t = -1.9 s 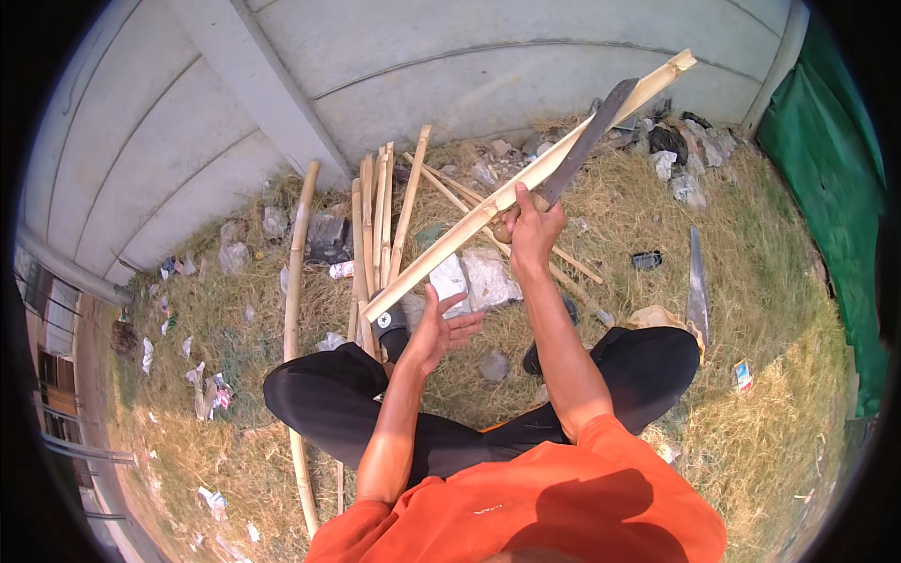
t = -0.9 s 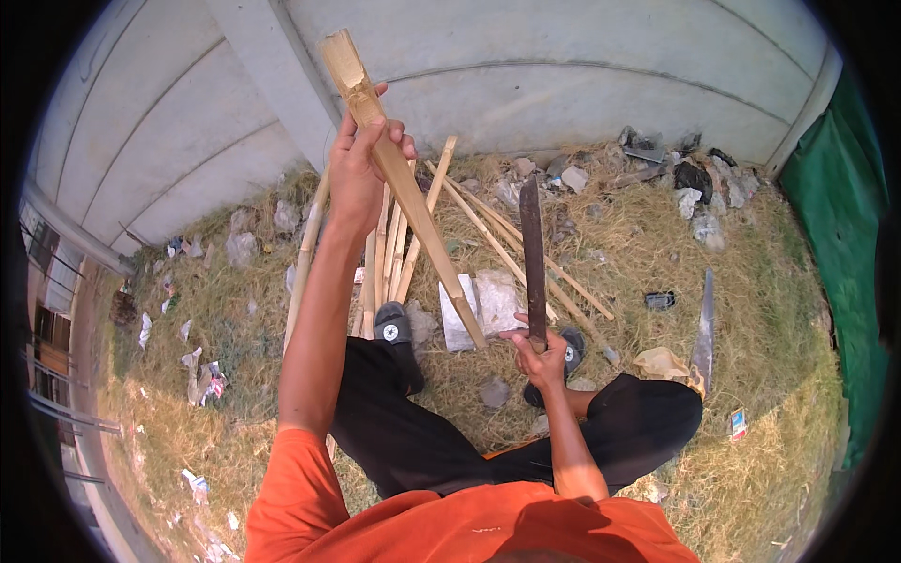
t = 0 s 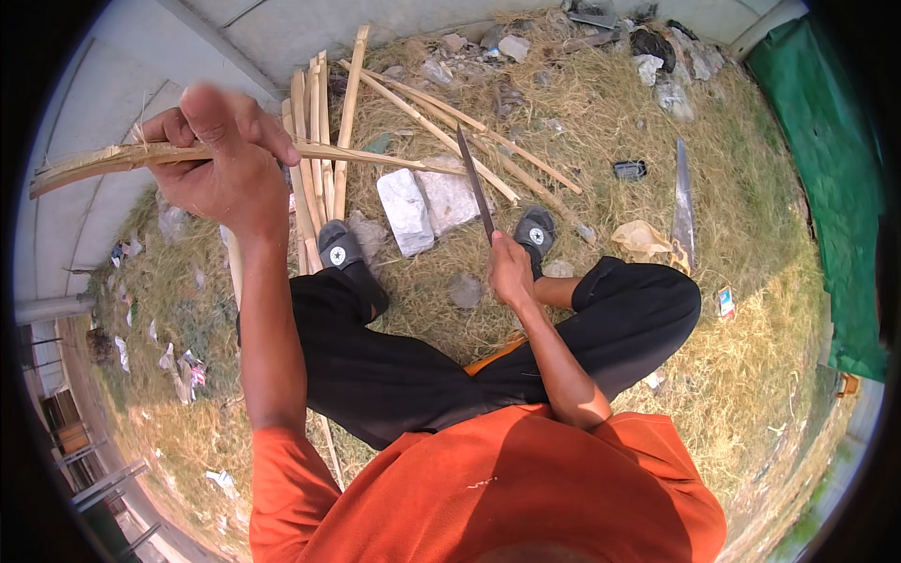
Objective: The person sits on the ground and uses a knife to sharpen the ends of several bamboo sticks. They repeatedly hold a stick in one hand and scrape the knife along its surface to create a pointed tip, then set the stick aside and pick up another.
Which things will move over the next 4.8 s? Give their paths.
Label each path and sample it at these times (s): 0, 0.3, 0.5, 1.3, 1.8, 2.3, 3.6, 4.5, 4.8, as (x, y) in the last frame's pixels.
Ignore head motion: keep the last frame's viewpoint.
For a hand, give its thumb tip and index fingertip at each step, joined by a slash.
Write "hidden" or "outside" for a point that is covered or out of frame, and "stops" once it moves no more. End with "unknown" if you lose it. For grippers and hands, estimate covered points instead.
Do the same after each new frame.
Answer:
machete knife: (480, 200) (461, 206) (448, 197) (446, 205) (502, 205) (466, 199) (444, 206) (475, 207) (467, 204)
split bamboo slat: (275, 149) (275, 167) (279, 151) (291, 145) (284, 134) (299, 153) (278, 181) (272, 184) (263, 175)
left hand: (178, 100)/(206, 126) (85, 126)/(155, 136) (97, 81)/(163, 104) (134, 47)/(190, 115) (129, 53)/(189, 121) (109, 93)/(170, 146) (100, 148)/(152, 189) (95, 157)/(144, 189) (95, 151)/(146, 178)
right hand: (495, 235)/(489, 237) (487, 244)/(474, 243) (484, 243)/(476, 248) (477, 257)/(482, 282) (524, 247)/(517, 272) (491, 246)/(491, 272) (471, 240)/(477, 266) (483, 233)/(483, 255) (481, 227)/(486, 247)

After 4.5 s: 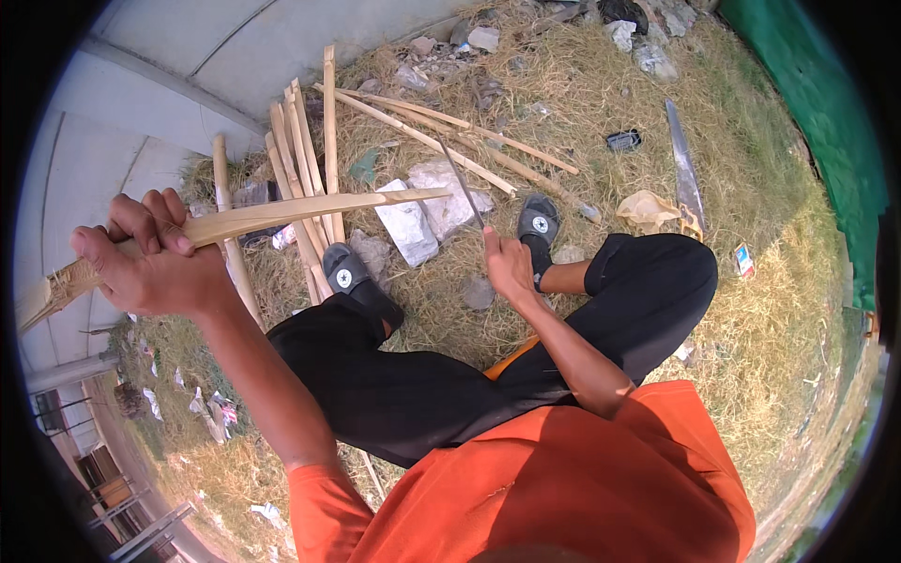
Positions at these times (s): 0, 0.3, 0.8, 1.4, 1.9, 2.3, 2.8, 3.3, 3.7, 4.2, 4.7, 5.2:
machete knife: (470, 201) (463, 199) (464, 196) (448, 218) (448, 212) (490, 234) (469, 287) (454, 247) (471, 252) (464, 225) (423, 186) (462, 108)
split bamboo slat: (253, 218) (243, 210) (236, 214) (242, 216) (246, 220) (242, 168) (481, 78) (526, 96) stops
split bamboo slat: (331, 141) (331, 141) (331, 141) (331, 141) (331, 141) (331, 141) (331, 141) (331, 141) (331, 141) (331, 157) (283, 144) (420, 145)
right hand: (482, 227)/(487, 248) (481, 221)/(490, 240) (485, 218)/(494, 235) (468, 255)/(483, 276) (482, 266)/(489, 290) (498, 269)/(501, 295) (477, 296)/(491, 318) (476, 283)/(486, 308) (482, 282)/(491, 305) (478, 268)/(488, 292) (410, 237)/(419, 252) (411, 143)/(408, 156)

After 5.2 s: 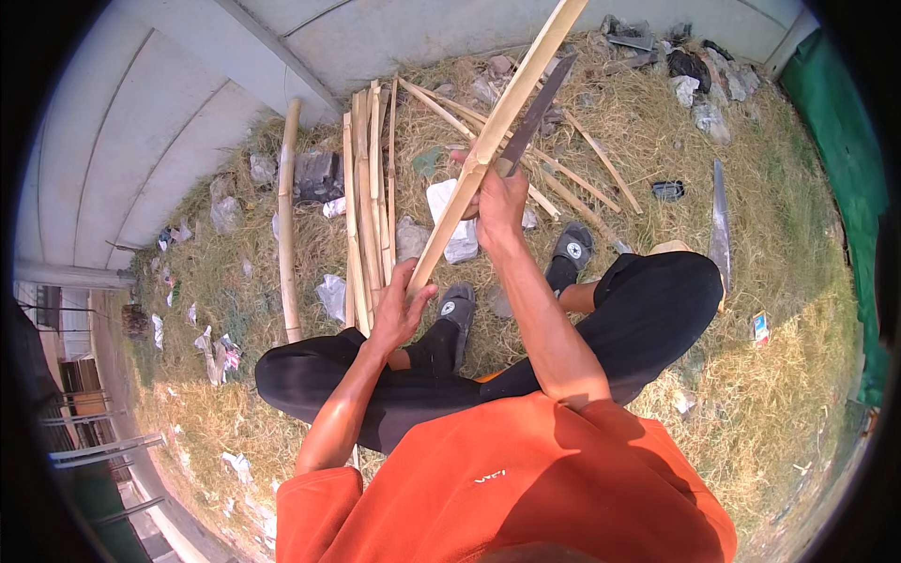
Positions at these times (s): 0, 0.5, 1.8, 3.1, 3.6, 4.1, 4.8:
machete knife: (527, 127) (517, 110) (546, 207) (479, 218) (476, 224) (479, 227) (474, 173)
split bamboo slat: (489, 144) (430, 166) (449, 158) (347, 118) (342, 125) (307, 138) (310, 153)
left hand: (428, 285)/(417, 265) (447, 265)/(454, 253) (396, 154)/(398, 159) (392, 109)/(390, 129) (409, 116)/(405, 134) (173, 27)/(205, 56) (180, 55)/(184, 111)
right hand: (478, 145)/(472, 157) (456, 152)/(482, 156) (539, 261)/(545, 270) (505, 282)/(495, 288) (506, 267)/(509, 301) (513, 254)/(503, 300) (488, 269)/(492, 293)

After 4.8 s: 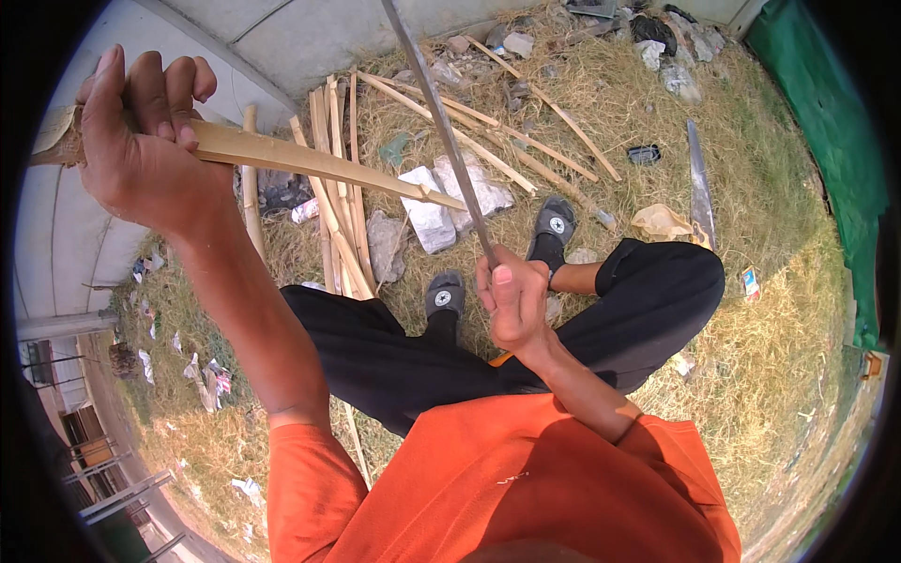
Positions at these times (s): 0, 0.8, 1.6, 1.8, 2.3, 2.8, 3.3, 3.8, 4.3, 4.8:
machete knife: (453, 155) (469, 231) (454, 223) (458, 174) (421, 183) (436, 205) (464, 222) (522, 139) (650, 16) (420, 87)
split bamboo slat: (275, 153) (293, 197) (319, 190) (323, 191) (317, 186) (333, 167) (282, 152) (339, 149) (562, 33) (411, 103)
left hand: (120, 59)/(126, 122) (91, 171)/(114, 222) (94, 168)/(108, 231) (95, 184)/(114, 245) (104, 230)/(110, 242) (93, 113)/(119, 159) (62, 141)/(134, 109) (134, 281)/(173, 230) (428, 267)/(435, 252) outside
right hand: (479, 255)/(484, 280) (486, 266)/(488, 294) (479, 260)/(481, 293) (484, 247)/(484, 284) (477, 256)/(478, 292) (476, 259)/(476, 291) (486, 256)/(495, 284) (501, 149)/(456, 156) (545, 42)/(549, 45) (437, 176)/(442, 155)

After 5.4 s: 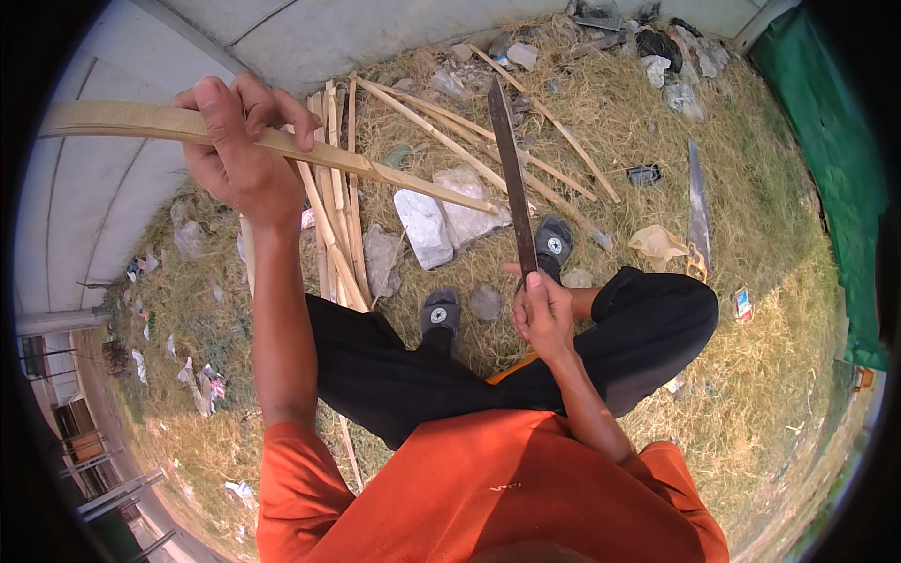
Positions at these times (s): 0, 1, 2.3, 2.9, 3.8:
machete knife: (515, 197) (469, 186) (463, 230) (474, 198) (456, 235)
split bamboo slat: (289, 144) (312, 187) (316, 225) (310, 228) (299, 233)
left hand: (207, 85)/(241, 107) (198, 109)/(202, 141) (175, 205)/(174, 225) (171, 213)/(166, 223) (180, 211)/(171, 226)
right hand: (527, 275)/(506, 270) (493, 247)/(486, 268) (485, 250)/(493, 273) (491, 250)/(481, 272) (486, 257)/(493, 282)

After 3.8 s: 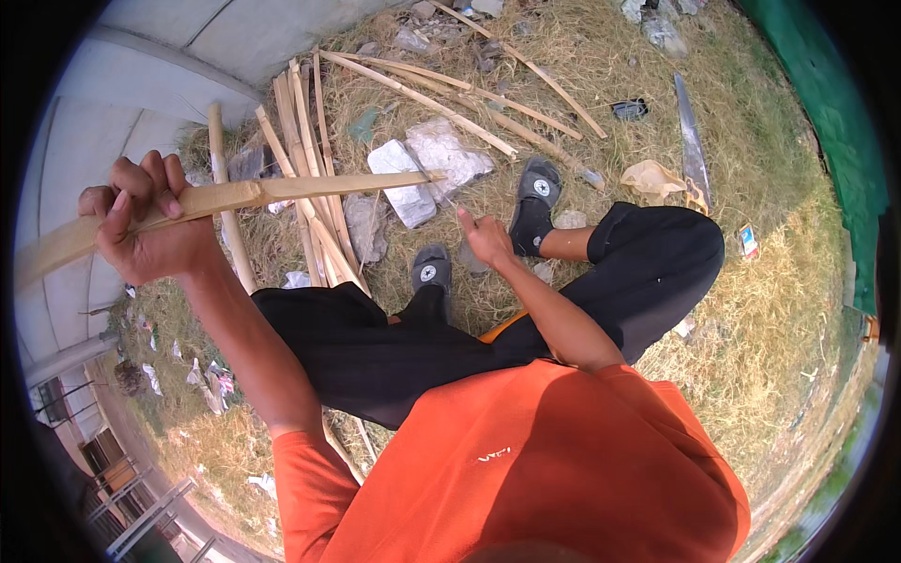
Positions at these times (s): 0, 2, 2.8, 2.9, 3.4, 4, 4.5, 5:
machete knife: (438, 187) (447, 158) (450, 182) (451, 180) (447, 173) (443, 181) stops
split bamboo slat: (246, 194) (282, 165) (282, 151) (278, 156) (289, 160) (299, 167) (302, 176) (282, 181)
left hand: (129, 194)/(125, 211) (118, 132)/(129, 164) (131, 125)/(126, 163) (127, 143)/(124, 175) (113, 194)/(112, 188) (134, 206)/(155, 204) (145, 234)/(159, 224) (106, 311)/(136, 178)

